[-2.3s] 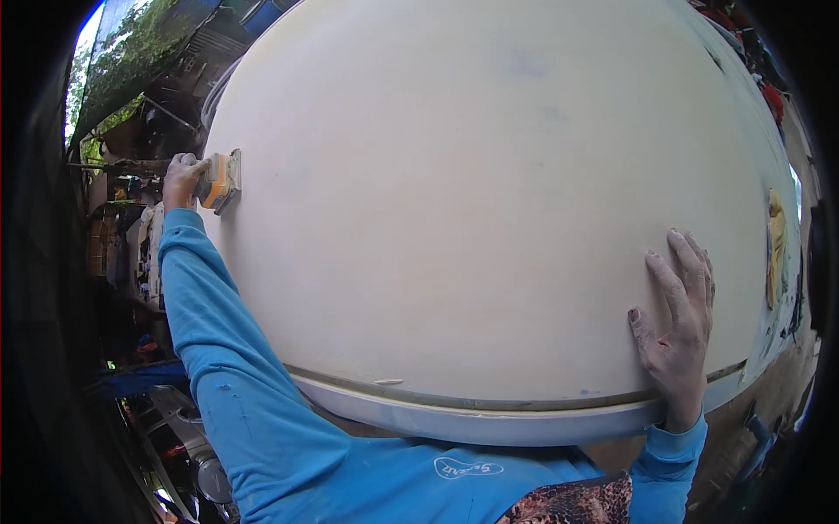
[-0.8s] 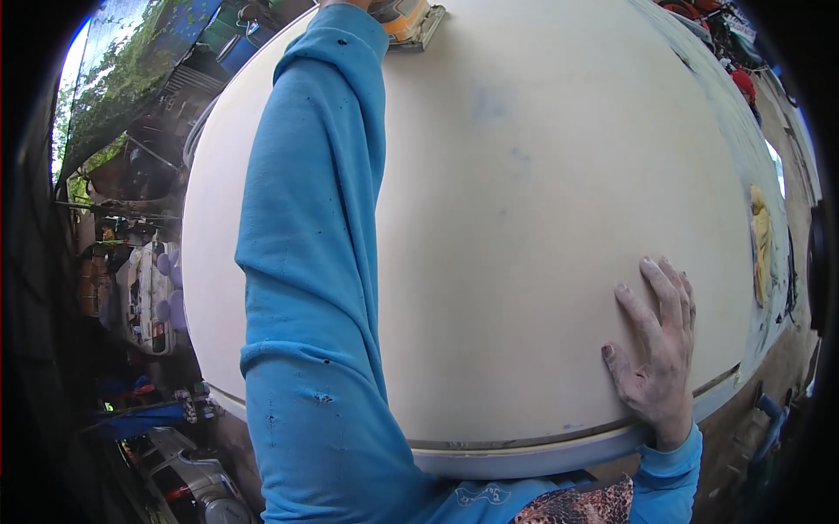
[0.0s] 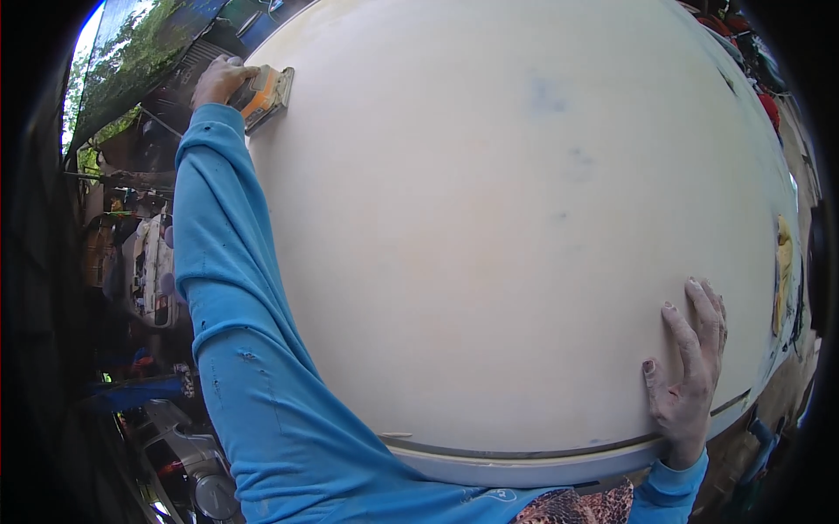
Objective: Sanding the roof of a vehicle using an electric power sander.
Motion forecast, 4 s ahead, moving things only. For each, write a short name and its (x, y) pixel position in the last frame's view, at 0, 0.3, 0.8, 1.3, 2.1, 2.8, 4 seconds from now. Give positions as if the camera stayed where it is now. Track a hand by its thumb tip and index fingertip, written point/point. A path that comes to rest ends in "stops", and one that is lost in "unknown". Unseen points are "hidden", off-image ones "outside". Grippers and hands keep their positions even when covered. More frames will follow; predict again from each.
orange and grey electric sander: (261, 94) (212, 177) (201, 260) (236, 243) (234, 241) (245, 220) (643, 186)
left hand: (254, 71)/(240, 64) (202, 153)/(191, 152) (187, 241)/(170, 232) (219, 226)/(192, 207) (219, 222)/(190, 205) (231, 196)/(199, 175) (667, 148)/(638, 67)
right hand: (654, 364)/(667, 313) (660, 364)/(672, 309) (659, 344)/(673, 294) (661, 334)/(672, 286) (661, 331)/(671, 286) (662, 332)/(672, 286) (649, 322)/(668, 283)

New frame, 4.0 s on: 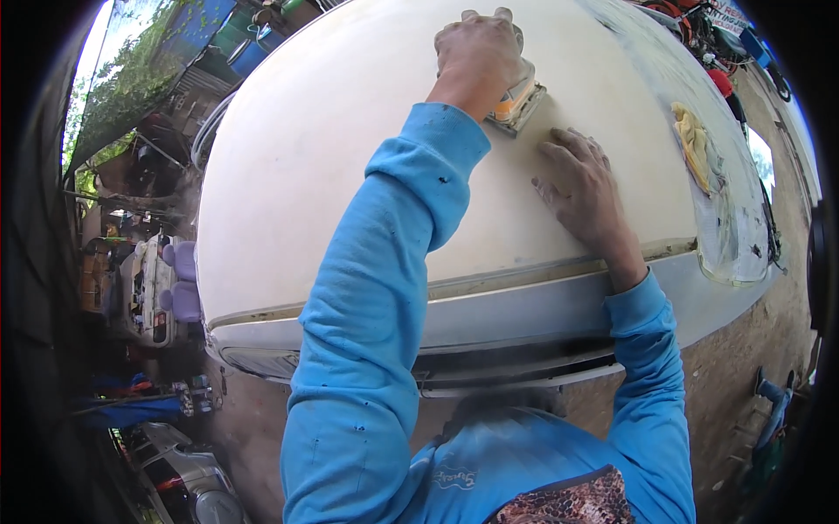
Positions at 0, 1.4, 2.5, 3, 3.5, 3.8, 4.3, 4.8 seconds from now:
orange and grey electric sander: (514, 94) (257, 238) (250, 268) (301, 261) (393, 228) (448, 208) (466, 234) (380, 259)
left hand: (517, 64)/(492, 27) (243, 228)/(218, 204) (240, 257)/(213, 229) (288, 251)/(255, 213) (382, 203)/(325, 163) (495, 232)/(434, 158) (534, 330)/(457, 253) (452, 335)/(367, 279)
right hand: (546, 179)/(549, 146) (554, 165)/(557, 139) (562, 151)/(566, 132) (562, 149)/(567, 129) (340, 210)/(347, 155) (436, 155)/(440, 129) (458, 205)/(449, 184) (363, 237)/(360, 216)

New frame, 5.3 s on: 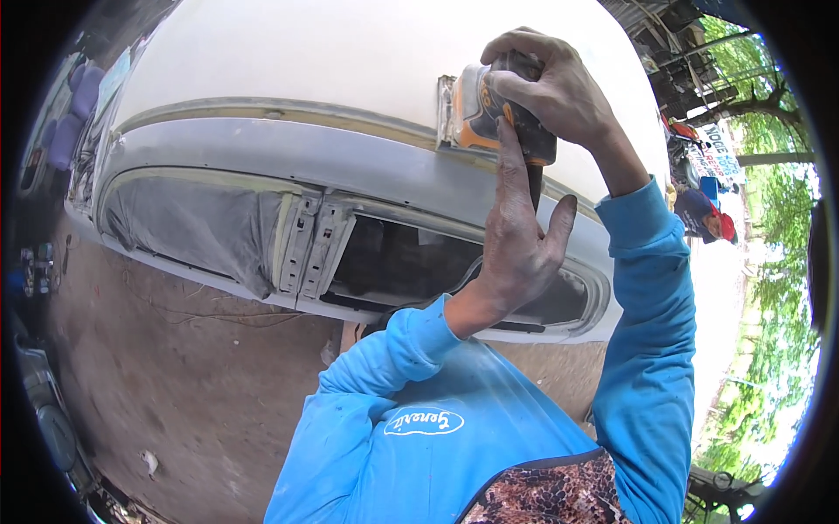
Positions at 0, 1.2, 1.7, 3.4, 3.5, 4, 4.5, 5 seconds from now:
orange and grey electric sander: (493, 113) (317, 71) (480, 89) outside outside outside outside outside
left hand: (567, 202)/(496, 121) (256, 76)/(219, 45) (513, 53)/(533, 6) outside outside outside outside outside
right hand: (495, 79)/(490, 64) (263, 30)/(287, 21) (483, 25)/(481, 21) (639, 119)/(638, 115) (635, 126)/(634, 122) (635, 124)/(634, 122) (635, 127)/(632, 124) (632, 132)/(631, 128)

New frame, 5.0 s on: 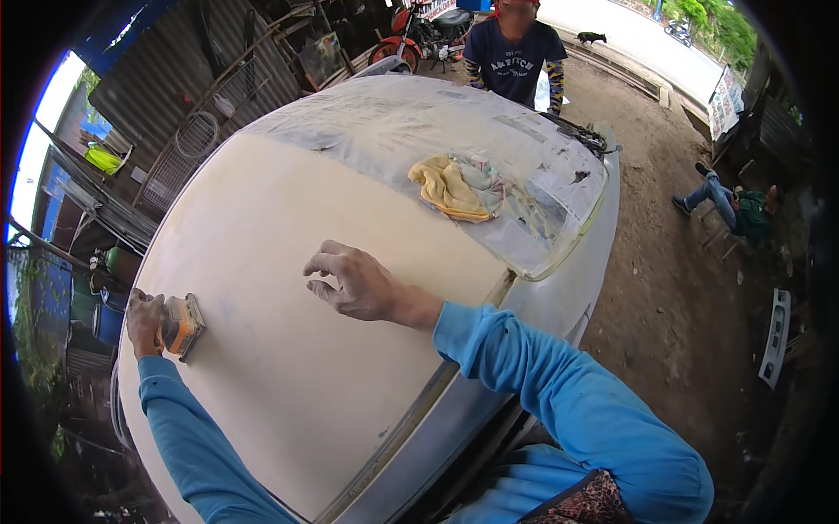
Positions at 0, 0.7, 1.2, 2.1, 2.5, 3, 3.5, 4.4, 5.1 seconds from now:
orange and grey electric sander: (178, 326) (171, 369) (173, 368) (174, 361) (213, 484) (221, 514) (222, 513) (219, 507) (221, 514)
left hand: (157, 297)/(145, 297) (146, 349)/(142, 349) (145, 342)/(141, 348) (158, 352)/(138, 352) (185, 482)/(168, 476) (196, 508)/(180, 504) (196, 504)/(180, 501) (193, 497)/(176, 493) (196, 505)/(181, 501)
right hand: (312, 285)/(311, 275) (317, 281)/(317, 273) (323, 283)/(322, 274) (345, 273)/(341, 244) (316, 307)/(313, 255) (210, 371)/(201, 324) (230, 399)/(217, 348) (285, 466)/(253, 414) unknown

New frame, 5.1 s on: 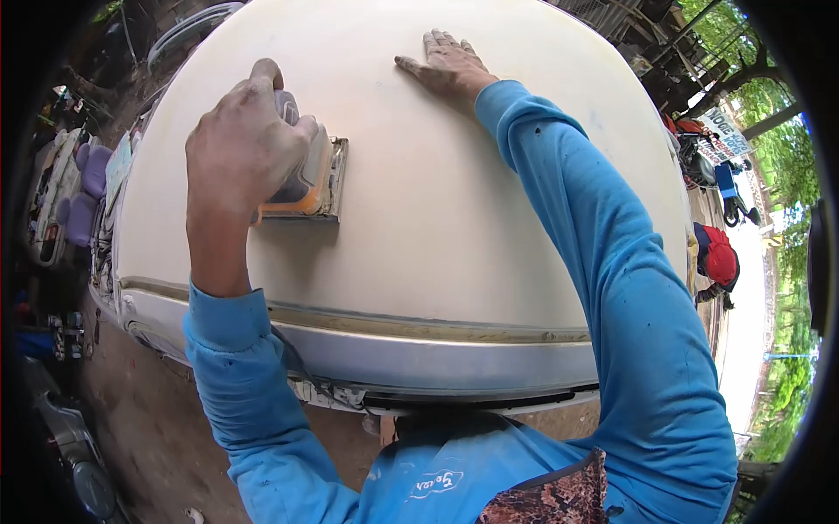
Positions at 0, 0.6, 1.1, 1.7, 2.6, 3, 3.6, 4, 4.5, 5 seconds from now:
orange and grey electric sander: (299, 173) (292, 163) (289, 156) (299, 157) (596, 278) (605, 287) (525, 253) (458, 231) (576, 276) (616, 304)
left hand: (296, 121)/(269, 94) (296, 108)/(268, 79) (295, 102)/(269, 75) (297, 108)/(276, 80) (620, 234)/(605, 206) (634, 249)/(619, 223) (544, 187)/(535, 152) (469, 164)/(449, 129) (607, 231)/(588, 196) (653, 255)/(640, 225)

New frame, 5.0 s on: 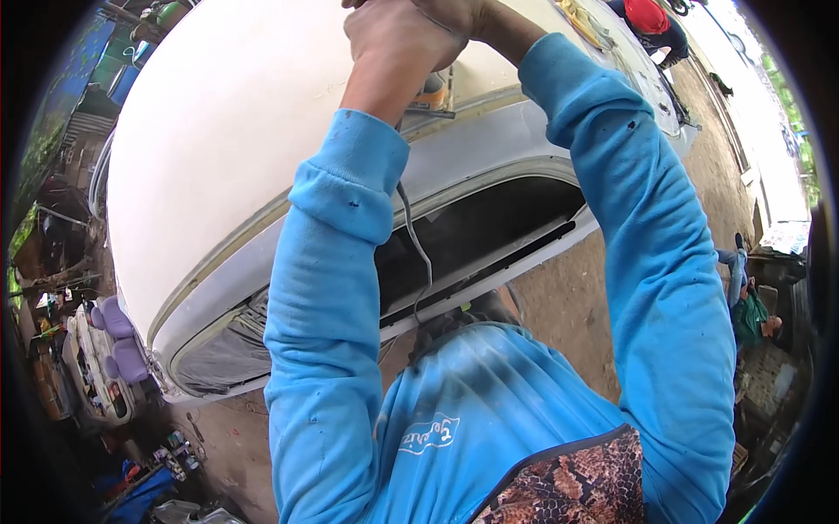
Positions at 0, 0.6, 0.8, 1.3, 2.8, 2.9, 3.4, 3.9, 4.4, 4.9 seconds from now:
orange and grey electric sander: (429, 89) (291, 147) (255, 171) (317, 144) (264, 155) (266, 154) (367, 89) (355, 65) (308, 77) (406, 85)
left hand: (434, 22)/(404, 14) (275, 91)/(264, 98) (237, 125)/(227, 131) (319, 85)/(291, 87) (243, 98)/(228, 95) (243, 96)/(227, 94) (356, 25)/(338, 22) (370, 25)/(347, 22) (307, 37)/(296, 27) (424, 42)/(403, 29)
right hand: outside/(350, 6) (163, 105)/(195, 115) (134, 156)/(164, 156) (189, 89)/(218, 100) (141, 130)/(170, 136) (142, 129)/(170, 135) (257, 5)/(272, 32) outside (410, 15)/(408, 8) outside

